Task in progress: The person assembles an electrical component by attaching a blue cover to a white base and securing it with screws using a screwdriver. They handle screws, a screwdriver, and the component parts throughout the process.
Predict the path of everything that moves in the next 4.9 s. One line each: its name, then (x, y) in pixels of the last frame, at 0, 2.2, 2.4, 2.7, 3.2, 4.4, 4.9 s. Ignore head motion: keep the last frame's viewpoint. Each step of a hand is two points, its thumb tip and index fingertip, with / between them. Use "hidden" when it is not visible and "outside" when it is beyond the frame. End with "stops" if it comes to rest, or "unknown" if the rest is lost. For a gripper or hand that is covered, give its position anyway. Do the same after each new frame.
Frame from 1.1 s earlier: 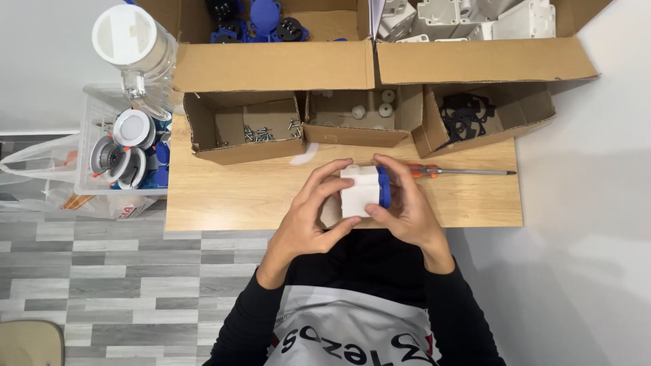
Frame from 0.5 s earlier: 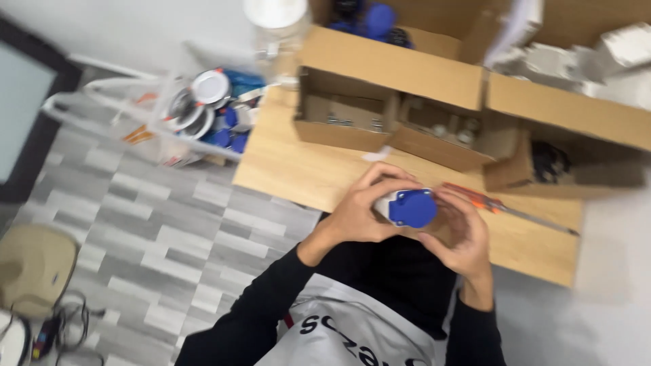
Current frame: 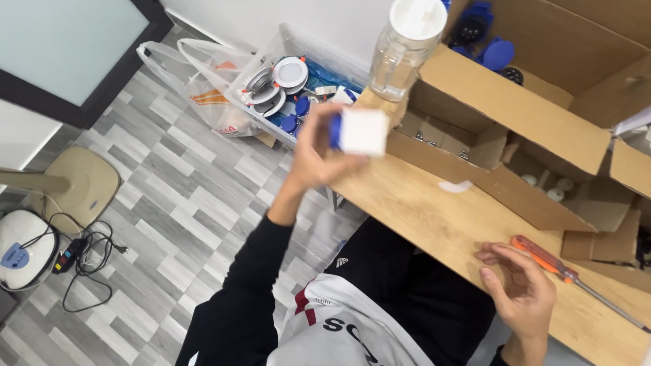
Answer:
blue socket cover with black insert: (496, 55) hidden hidden (502, 61) outside (502, 269) (500, 262)
left hand: (364, 158)/(345, 108) (508, 65)/(497, 40) (505, 61)/(506, 37) (501, 64)/(515, 28) (625, 64)/(647, 19) (499, 301)/(508, 258) (501, 297)/(506, 247)

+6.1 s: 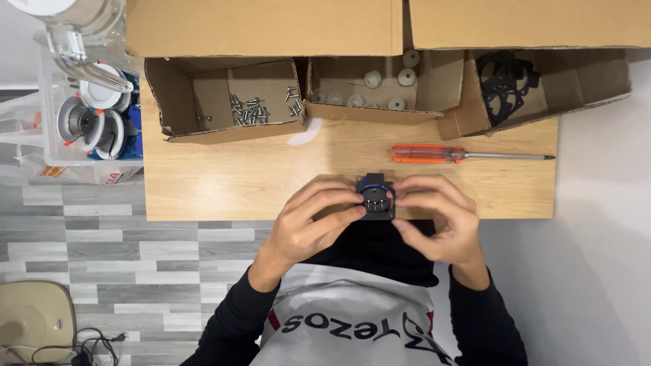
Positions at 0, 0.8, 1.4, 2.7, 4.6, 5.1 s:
blue socket cover with black insert: (374, 198) (374, 196) (374, 195) (375, 201) (349, 207) (343, 202)
black rubber gasket: (376, 199) (374, 196) (374, 195) (375, 201) (352, 210) (346, 204)
left hand: (363, 207)/(368, 213) (363, 203)/(371, 212) (362, 205)/(369, 214) (356, 217)/(357, 223) (359, 224)/(352, 184) (355, 221)/(346, 180)
right hand: (388, 214)/(394, 198) (390, 210)/(393, 214) (388, 206)/(390, 211) (390, 215)/(383, 217) unknown

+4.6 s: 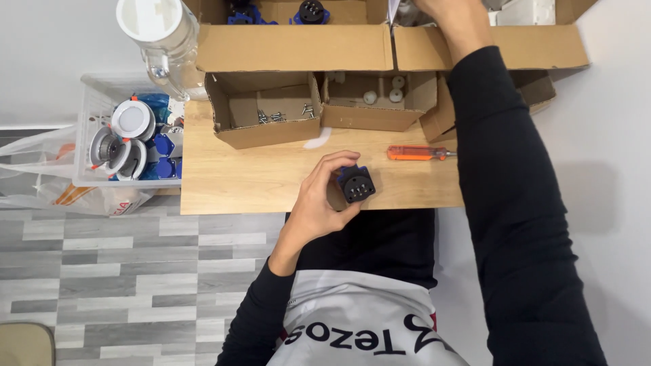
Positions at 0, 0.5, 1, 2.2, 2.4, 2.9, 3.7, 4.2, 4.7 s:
blue socket cover with black insert: (355, 184) (350, 179) (350, 180) (390, 200) (389, 197) (395, 199) (382, 213) (381, 205) (359, 183)
white plastic base box: hidden (454, 29) (405, 194) (389, 196) (388, 196) (384, 190) (379, 193) (378, 180) (356, 162)
left hand: (363, 201)/(357, 163) (360, 197)/(352, 159) (359, 198)/(351, 154) (377, 212)/(400, 181) (377, 210)/(399, 181) (399, 234)/(396, 162) (393, 228)/(385, 176) (392, 232)/(378, 157) (370, 203)/(344, 152)

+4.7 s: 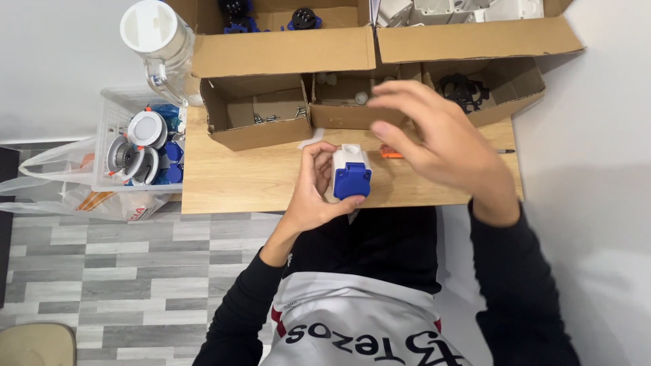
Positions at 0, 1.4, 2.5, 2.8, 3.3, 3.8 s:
blue socket cover with black insert: (352, 182) (343, 169) (354, 184) (355, 187) (361, 192) (363, 188)
white plastic base box: (349, 162) (350, 171) (362, 180) (363, 180) stops
small white round plug: hidden (388, 99) (382, 183) (380, 186) (379, 185) hidden
left hand: (363, 201)/(337, 152) (345, 183)/(346, 150) (343, 188)/(360, 156) (344, 191)/(360, 157) (350, 202)/(367, 171) (371, 220)/(373, 173)
right hand: (375, 130)/(371, 108) (386, 102)/(382, 94) (385, 190)/(385, 175) (379, 190)/(381, 180) (388, 181)/(384, 182) (398, 175)/(400, 169)

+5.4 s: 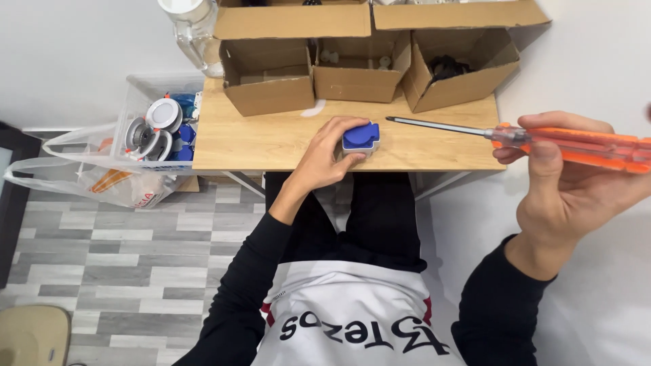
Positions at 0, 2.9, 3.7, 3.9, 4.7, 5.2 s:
white plastic base box: (360, 147) (360, 129) stops
orange-handled screwdriver: (524, 137) (399, 8) outside outside outside (568, 4)
small silver screw: hidden (290, 12) (386, 18) outside outside outside
right hand: (547, 129)/(598, 119) outside outside outside outside outside

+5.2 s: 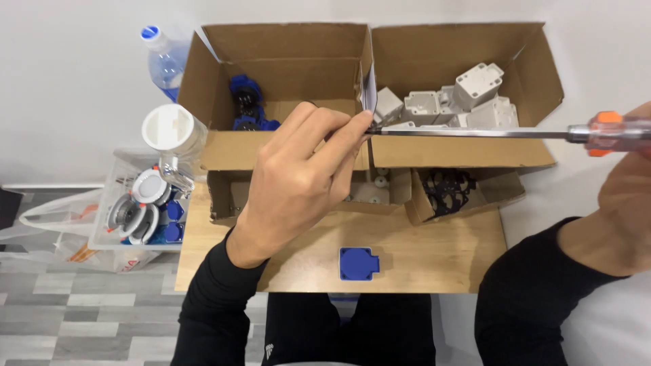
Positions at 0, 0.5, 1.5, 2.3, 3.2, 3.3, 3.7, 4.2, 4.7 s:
blue socket cover with black insert: (358, 263) (358, 263) (374, 255) (366, 250) stops
white plastic base box: (356, 263) hidden hidden (370, 256) stops
orange-handled screwdriver: (570, 133) (532, 213) (426, 214) (410, 195) (409, 208) (410, 207) (407, 203) (410, 217) (413, 201)
small silver screw: (370, 130) (396, 242) hidden (381, 227) (384, 222) (384, 221) (386, 220) (388, 219) hidden
left hand: (354, 123)/(366, 116) (360, 275)/(380, 237) (353, 262)/(358, 263) (375, 281)/(393, 236) (378, 279)/(390, 238) (378, 280)/(390, 237) (378, 277)/(385, 239) (376, 275)/(391, 232) (379, 275)/(380, 244)
right hand: (636, 132)/(606, 138) (640, 170)/(573, 151) (435, 228)/(420, 199) (402, 212)/(409, 156) (416, 230)/(404, 183) (404, 228)/(401, 181) (374, 245)/(393, 175) (427, 226)/(402, 201) (380, 225)/(396, 175)

